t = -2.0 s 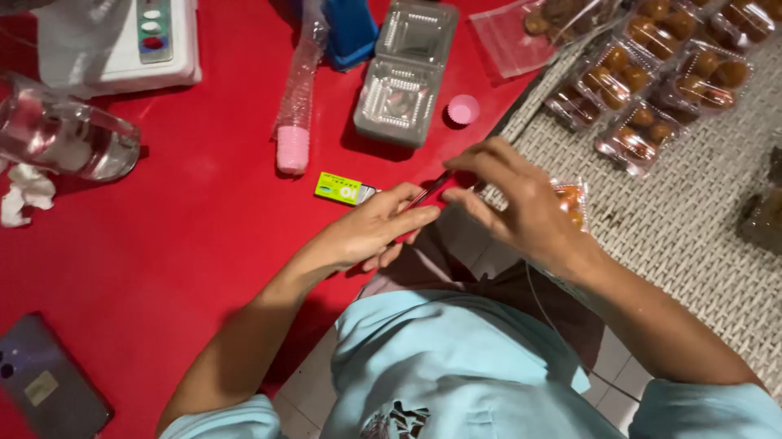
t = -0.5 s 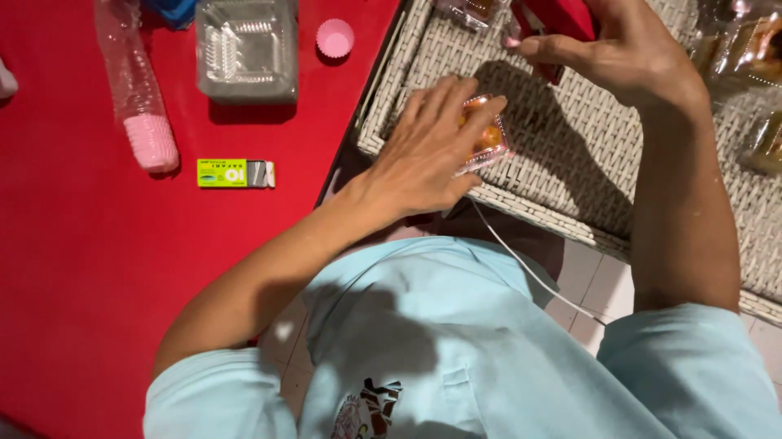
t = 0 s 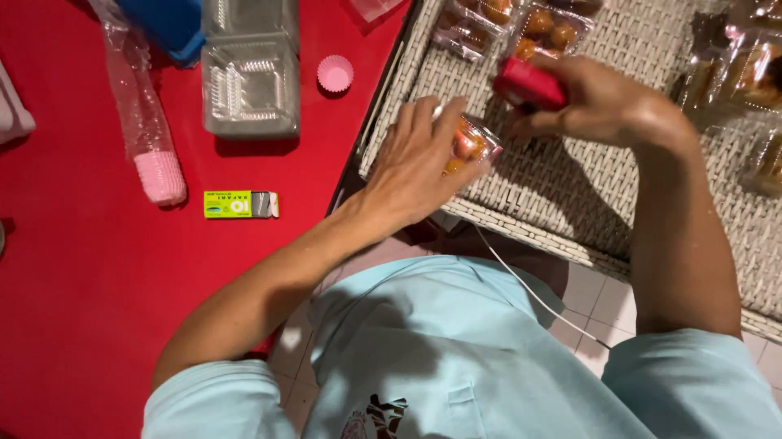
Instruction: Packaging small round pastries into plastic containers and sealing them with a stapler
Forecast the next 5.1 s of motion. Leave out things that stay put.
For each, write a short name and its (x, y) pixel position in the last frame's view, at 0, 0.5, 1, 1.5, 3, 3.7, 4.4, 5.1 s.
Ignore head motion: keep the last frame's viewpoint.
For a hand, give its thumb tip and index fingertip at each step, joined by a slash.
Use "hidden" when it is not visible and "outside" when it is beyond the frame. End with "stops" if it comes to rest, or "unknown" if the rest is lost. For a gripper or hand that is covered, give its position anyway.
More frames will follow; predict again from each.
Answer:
red stapler: (530, 85) (510, 76) (512, 83) (507, 91) (511, 76) (482, 59) (473, 60) (543, 53)
clear container with four round pastries: (469, 146) (468, 157) (472, 162) (471, 163) (490, 168) (499, 168) (494, 172) (491, 163)
left hand: (479, 166)/(462, 101) (450, 122)/(447, 133) (438, 142)/(439, 151) (474, 127)/(471, 120) (464, 143)/(462, 153) (472, 141)/(459, 144) (470, 140)/(463, 141) (458, 142)/(467, 140)
right hand: (520, 127)/(513, 92) (499, 126)/(487, 67) (505, 126)/(495, 84) (504, 131)/(486, 91) (502, 114)/(496, 68) (459, 67)/(471, 73) (452, 64)/(472, 84) (527, 90)/(529, 53)

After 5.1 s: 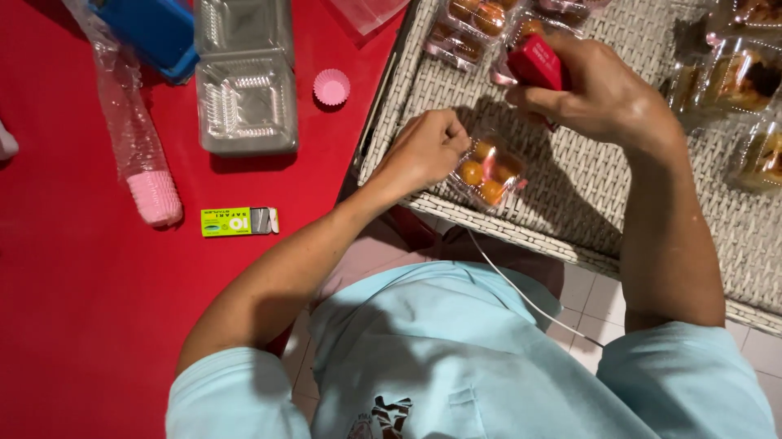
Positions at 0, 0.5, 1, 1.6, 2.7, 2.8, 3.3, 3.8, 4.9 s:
red stapler: (536, 65) (549, 73) (552, 70) (499, 99) (470, 62) (465, 62) (451, 66) (501, 36) (601, 192)
clear container with four round pastries: (489, 172) (493, 138) (493, 142) (459, 169) (485, 161) (484, 161) (484, 167) (475, 164) (478, 109)
left hand: (454, 152)/(464, 150) (462, 132)/(456, 137) (458, 134)/(455, 146) (457, 125)/(452, 124) (463, 138)/(453, 137) (464, 137)/(450, 142) (458, 138)/(449, 138) (448, 135)/(452, 137) (441, 87)/(442, 88)
right hand: (522, 101)/(522, 65) (537, 115)/(530, 82) (535, 120)/(525, 82) (489, 136)/(478, 99) (450, 59)/(477, 78) (446, 59)/(469, 75) (426, 65)/(458, 75) (471, 40)/(481, 27) (489, 85)/(485, 40)

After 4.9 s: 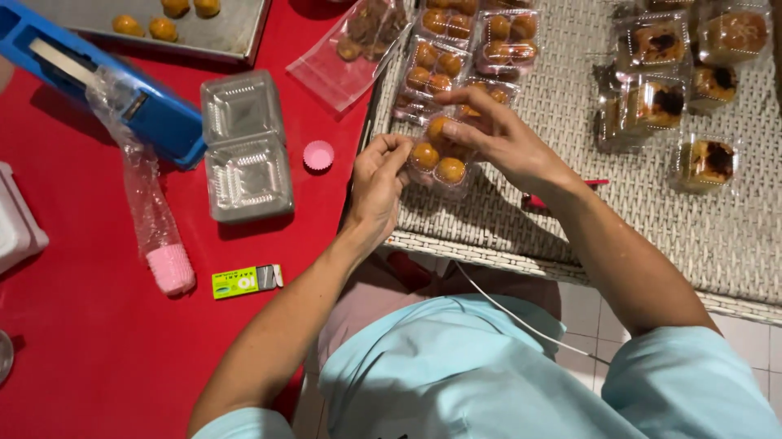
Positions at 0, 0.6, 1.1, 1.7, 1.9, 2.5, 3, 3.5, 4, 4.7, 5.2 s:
clear container with four round pastries: (441, 154) (487, 102) (482, 98) (466, 114) stops
single empty clear container: hidden hidden hidden hidden hidden hidden hidden hidden (176, 162) (340, 196) (345, 178)
left hand: (408, 141)/(410, 141) (479, 187)/(486, 172) (489, 158)/(493, 145) (283, 170)/(261, 161) (294, 189)/(269, 180) (277, 194)/(272, 199) (260, 190)/(264, 185) (260, 181)/(256, 187) (198, 164)/(209, 150) (261, 222)/(276, 213) (316, 179)/(285, 124)
right hand: (443, 134)/(435, 101) (493, 74)/(498, 69) (506, 56)/(540, 42) (337, 161)/(333, 151) (310, 170)/(304, 159) (300, 146)/(291, 140) (272, 218)/(263, 195) (265, 208)/(265, 196) (258, 217)/(247, 207) (342, 89)/(326, 154) (367, 150)/(360, 150)

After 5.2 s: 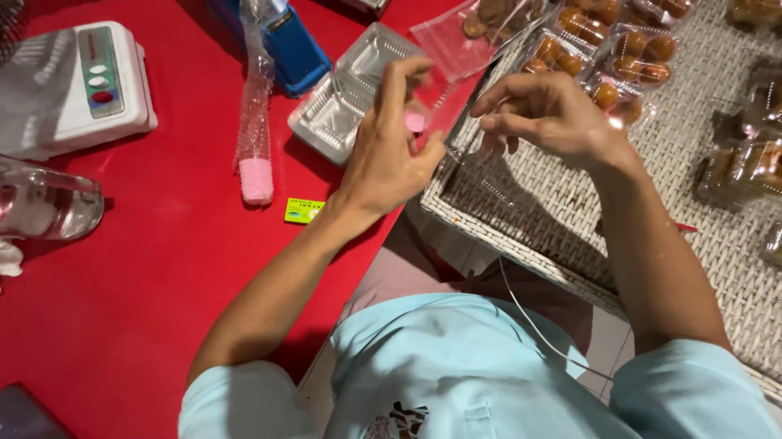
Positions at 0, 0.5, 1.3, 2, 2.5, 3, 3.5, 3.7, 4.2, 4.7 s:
single empty clear container: (464, 140) (458, 148) (462, 135) (500, 141) (492, 183) (487, 193) stops
small stack of pink paper cups: (414, 122) (414, 122) (414, 122) (414, 122) (414, 122) (406, 109) (465, 116) (463, 127) (465, 130) (459, 134)
left hand: (429, 135)/(430, 72) (408, 116)/(423, 103) (406, 138)/(438, 68) (454, 153)/(450, 124) (459, 188)/(459, 171) (464, 180)/(452, 177) (458, 135)/(450, 107) (468, 140)/(465, 109) (469, 146)/(470, 118) (463, 148)/(468, 122)
right hand: (484, 123)/(475, 122) (458, 130)/(467, 136) (493, 154)/(472, 121) (534, 83)/(524, 86) (477, 127)/(459, 106) (427, 120)/(419, 114) (489, 126)/(488, 125) (475, 147)/(478, 143) (479, 151)/(474, 143) (466, 147)/(469, 137)

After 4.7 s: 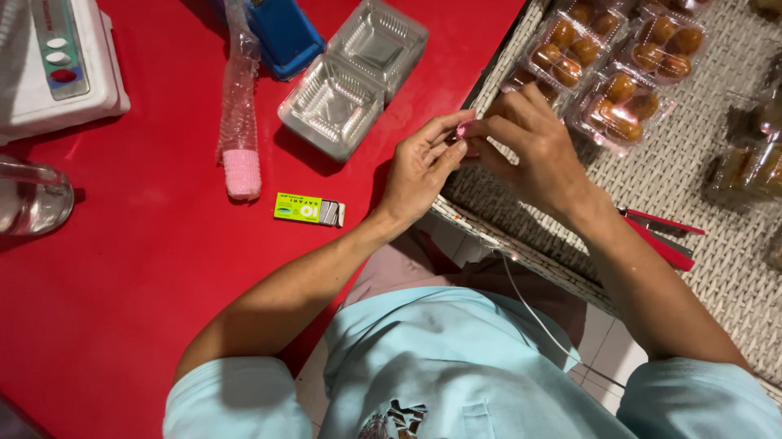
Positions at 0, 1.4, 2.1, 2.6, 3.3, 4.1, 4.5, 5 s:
small stack of pink paper cups: (463, 130) (473, 137) (472, 138) (461, 140) (461, 149) (471, 144) (465, 134) (478, 141)
left hand: (466, 144)/(472, 114) (467, 140)/(478, 114) (468, 140)/(480, 115) (458, 158)/(474, 115) (453, 161)/(473, 123) (476, 156)/(478, 122) (472, 150)/(470, 111) (480, 160)/(481, 109)
right hand: (469, 142)/(472, 132) (470, 159)/(475, 142) (471, 157)/(473, 139) (466, 155)/(472, 135) (470, 154)/(473, 150) (501, 195)/(497, 202) (480, 188)/(473, 176) (497, 160)/(499, 142)

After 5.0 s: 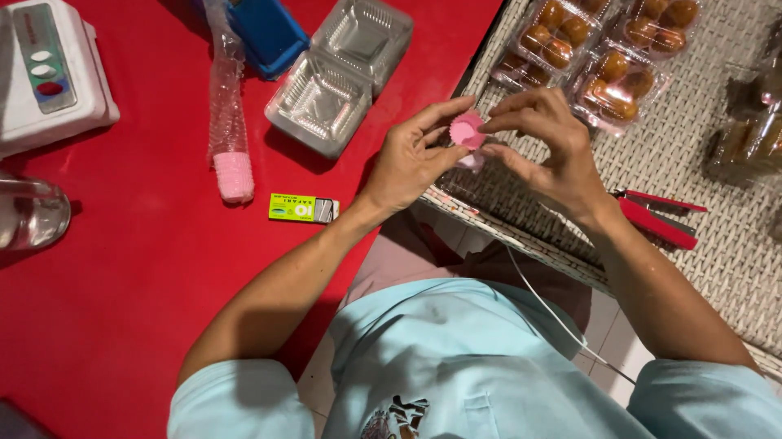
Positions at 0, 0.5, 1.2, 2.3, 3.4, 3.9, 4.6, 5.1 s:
small stack of pink paper cups: (467, 130) (477, 138) (482, 140) (481, 146) (467, 155) (448, 146) (461, 178) (453, 165)
pink paper cup: hidden hidden hidden hidden hidden (505, 145) (487, 168) (485, 169)
left hand: (470, 150)/(469, 98) (481, 150)/(480, 114) (488, 159)/(488, 119) (488, 170)/(488, 122) (469, 153)/(482, 132) (443, 144)/(456, 132) (455, 171)/(473, 169) (440, 160)/(459, 153)
right hand: (489, 148)/(489, 130) (475, 163)/(479, 144) (480, 163)/(480, 150) (481, 170)/(480, 156) (482, 157)/(479, 151) (517, 162)/(519, 152) (493, 189)/(499, 174) (487, 190)/(491, 173)

